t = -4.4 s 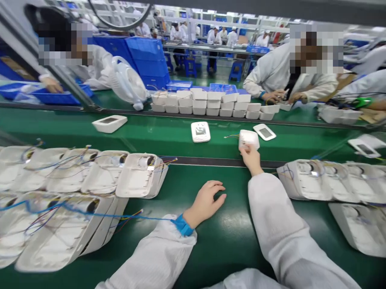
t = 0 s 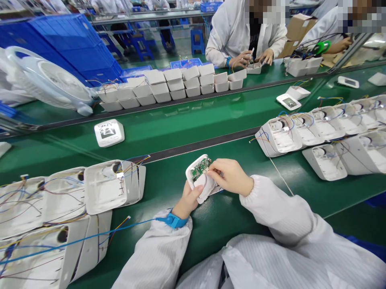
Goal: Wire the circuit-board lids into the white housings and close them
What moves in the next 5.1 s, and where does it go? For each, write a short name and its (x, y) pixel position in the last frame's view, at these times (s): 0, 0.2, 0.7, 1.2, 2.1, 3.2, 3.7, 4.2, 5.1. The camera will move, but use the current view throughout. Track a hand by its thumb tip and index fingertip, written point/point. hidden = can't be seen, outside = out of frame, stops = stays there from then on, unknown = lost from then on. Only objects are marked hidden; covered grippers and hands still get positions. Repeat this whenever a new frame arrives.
white circuit-board lid with screen: (201, 177) (201, 177) (200, 176) (202, 179) (206, 167) (197, 172) (197, 171) (201, 171) (202, 170)
left hand: (203, 185)/(204, 170) (202, 185)/(204, 170) (201, 184)/(203, 170) (202, 186)/(208, 170) (213, 183)/(200, 155) (204, 190)/(204, 167) (203, 188)/(206, 167) stops
right hand: (208, 172)/(211, 176) (208, 171)/(211, 173) (207, 169)/(210, 171) (206, 173)/(204, 158) (210, 173)/(203, 162) (208, 174)/(208, 173) (209, 173)/(209, 175) (210, 173)/(210, 176) (215, 190)/(216, 189)

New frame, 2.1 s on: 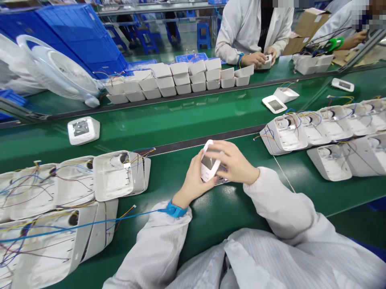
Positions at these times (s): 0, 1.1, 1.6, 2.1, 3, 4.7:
white housing with wires: (221, 178) (221, 178) (221, 178) (221, 178) (221, 178) (238, 178)
white circuit-board lid with screen: (210, 161) (201, 166) (201, 165) (205, 165) (205, 164) (225, 179)
left hand: (216, 177)/(204, 150) (207, 183)/(208, 161) (206, 181)/(210, 161) (210, 179)/(212, 160) (209, 180)/(212, 160) (222, 195)/(227, 166)
right hand: (214, 167)/(207, 157) (211, 168)/(211, 167) (212, 168)/(212, 170) (213, 168)/(213, 170) (219, 184)/(219, 184) (228, 162)/(223, 162)

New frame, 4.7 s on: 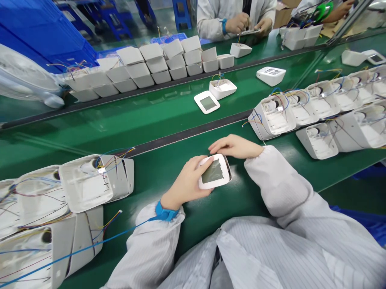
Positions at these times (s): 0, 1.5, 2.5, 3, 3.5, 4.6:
white housing with wires: (222, 171) (191, 165) (173, 157) (159, 168) (200, 136) (153, 105)
white circuit-board lid with screen: (213, 172) (161, 192) (151, 162) (134, 187) (194, 134) (151, 100)
white housing with wires: (223, 88) (223, 88) (223, 88) (223, 88) (223, 88) (190, 149)
left hand: (212, 188)/(215, 158) (199, 166)/(203, 157) (173, 154)/(177, 147) (199, 164)/(181, 151) (191, 158)/(180, 144) (171, 145)/(170, 140)
right hand: (215, 153)/(211, 155) (202, 152)/(203, 149) (198, 159)/(196, 149) (197, 163)/(192, 153) (219, 124)/(219, 127) (208, 139)/(210, 139)

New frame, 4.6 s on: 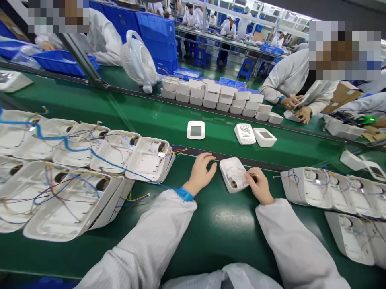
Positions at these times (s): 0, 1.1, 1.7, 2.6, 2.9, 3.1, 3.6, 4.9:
white housing with wires: (234, 174) (247, 206) (247, 210) stops
white circuit-board lid with screen: (195, 130) (233, 177) (244, 192) (237, 189) (237, 190) (239, 192) (239, 194) (241, 197)
left hand: (215, 162)/(216, 157) (224, 186)/(234, 171) (236, 200)/(240, 176) (234, 195)/(239, 183) (234, 197)/(237, 183) (236, 200)/(240, 186) (237, 203)/(238, 188) (237, 205)/(240, 198)
right hand: (246, 173)/(246, 173) (263, 188)/(251, 188) (249, 200)/(242, 197) (243, 192)/(242, 189) (245, 189)/(243, 187) (247, 187)/(244, 189) (243, 193)/(243, 197) (244, 193)/(245, 179)

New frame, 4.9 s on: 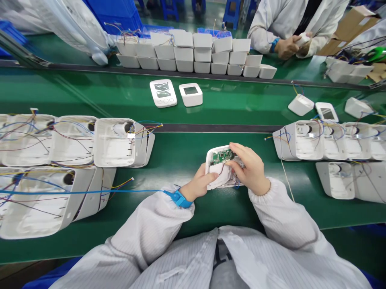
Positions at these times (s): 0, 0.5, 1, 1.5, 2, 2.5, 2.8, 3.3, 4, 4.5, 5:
white circuit-board lid with screen: (220, 165) (224, 153) (218, 156) (210, 155) (212, 155) (215, 155) (217, 156) (216, 154) (218, 156) (228, 163) (234, 172)
left hand: (221, 174)/(225, 167) (204, 161)/(217, 148) (226, 176)/(218, 142) (215, 176)/(218, 150) (216, 177)/(220, 152) (217, 174)/(222, 152) (219, 174)/(223, 152) (217, 172)/(223, 153) (221, 177)/(224, 153) (232, 183)/(230, 151) (233, 198)/(236, 161)
right hand: (228, 161)/(227, 147) (231, 161)/(233, 160) (232, 158)/(232, 159) (221, 160)/(222, 162) (221, 160)/(219, 161) (223, 161)/(220, 163) (223, 161)/(223, 164) (222, 161)/(223, 162) (226, 174)/(228, 176) (229, 164)/(229, 165) (233, 151)/(228, 148)

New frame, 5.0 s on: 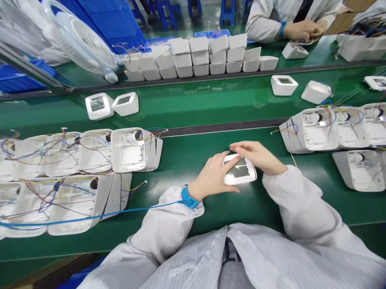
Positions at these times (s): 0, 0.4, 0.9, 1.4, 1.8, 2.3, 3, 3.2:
white housing with wires: (241, 172) (235, 166) (224, 158) (227, 160) (223, 153) (223, 152) (219, 154) (219, 155)
white circuit-board lid with screen: (239, 169) (236, 163) (230, 170) (233, 172) (228, 165) (223, 154) (221, 161) (222, 162)
left hand: (240, 194)/(241, 157) (238, 180)/(234, 153) (226, 163)/(227, 154) (227, 165)/(226, 154) (221, 158)/(224, 152) (210, 150)/(212, 144) (223, 161)/(213, 145) (222, 160)/(213, 146)
right hand: (236, 148)/(231, 146) (231, 148)/(232, 140) (233, 154)/(230, 144) (233, 152)/(231, 149) (233, 150)/(230, 140) (232, 150)/(229, 137) (225, 163)/(220, 149) (225, 162)/(221, 150)

